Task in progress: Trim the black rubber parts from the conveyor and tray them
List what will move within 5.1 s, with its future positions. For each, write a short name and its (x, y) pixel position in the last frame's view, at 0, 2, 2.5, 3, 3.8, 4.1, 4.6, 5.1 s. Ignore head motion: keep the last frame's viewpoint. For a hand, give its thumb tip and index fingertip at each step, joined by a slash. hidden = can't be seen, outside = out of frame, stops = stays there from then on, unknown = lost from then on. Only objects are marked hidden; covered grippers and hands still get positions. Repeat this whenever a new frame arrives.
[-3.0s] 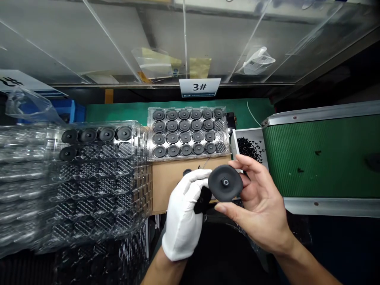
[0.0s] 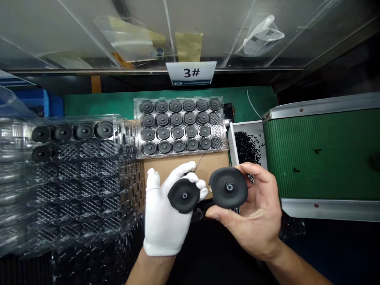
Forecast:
black rubber disc: (229, 188) hidden (210, 173) stops
black rubber disc: (184, 196) hidden hidden (153, 274) outside outside outside outside
pen-shaped trimming knife: (200, 161) (200, 161) (201, 167) (203, 174) (292, 256) (298, 260) (306, 272) (302, 268)
left hand: (179, 170)/(188, 166) (175, 250)/(182, 250) (158, 270)/(168, 263) (133, 258)/(160, 243) (148, 233)/(207, 246) (162, 229)/(224, 243) (175, 230)/(228, 240) (178, 230)/(229, 235)

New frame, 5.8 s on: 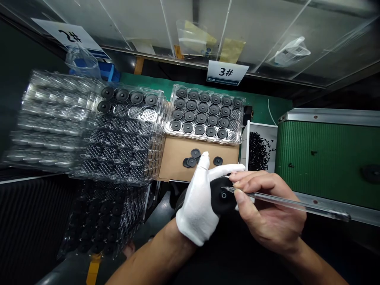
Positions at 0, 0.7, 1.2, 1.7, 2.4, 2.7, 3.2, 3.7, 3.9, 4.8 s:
black rubber disc: (223, 195) hidden hidden (217, 194) (202, 183) (191, 166) (184, 155) (165, 160) (161, 170) (202, 213)
pen-shaped trimming knife: (288, 203) (284, 203) (283, 201) (270, 200) (244, 150) (230, 136) (221, 126) (224, 139) (216, 155) (249, 188)
right hand: (237, 196)/(245, 194) (236, 196)/(242, 195) (236, 194)/(243, 193) (231, 193)/(238, 192) (247, 157)/(249, 156) (237, 146)/(239, 147) (227, 140)/(229, 141) (220, 147)/(222, 152) (215, 159)/(213, 166) (233, 180)/(225, 182)

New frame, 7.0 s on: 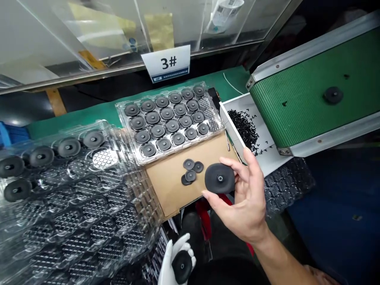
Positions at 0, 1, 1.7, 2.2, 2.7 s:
black rubber disc: (220, 179) (216, 164) (217, 165) hidden hidden
black rubber disc: (182, 266) (176, 270) (182, 272) (189, 270) (194, 277)
black rubber disc: (198, 167) (198, 167) (200, 168) (196, 182) (195, 193)
left hand: (174, 242)/(178, 232) (169, 246)/(180, 240) (174, 247)/(185, 243) (180, 246)/(191, 241) (181, 254)/(192, 245)
right hand: (207, 192)/(246, 152) (209, 170)/(221, 152) (201, 173)/(200, 162) (192, 195)/(197, 167) (190, 206)/(193, 177)

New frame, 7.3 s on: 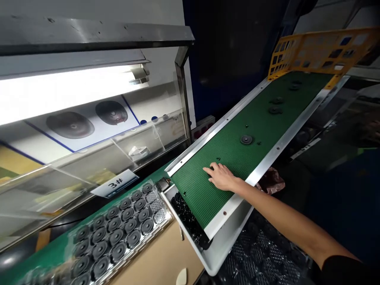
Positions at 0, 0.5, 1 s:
black rubber disc: (246, 139) (243, 141) outside
right hand: (211, 175)/(209, 166) (242, 141)/(247, 138) outside

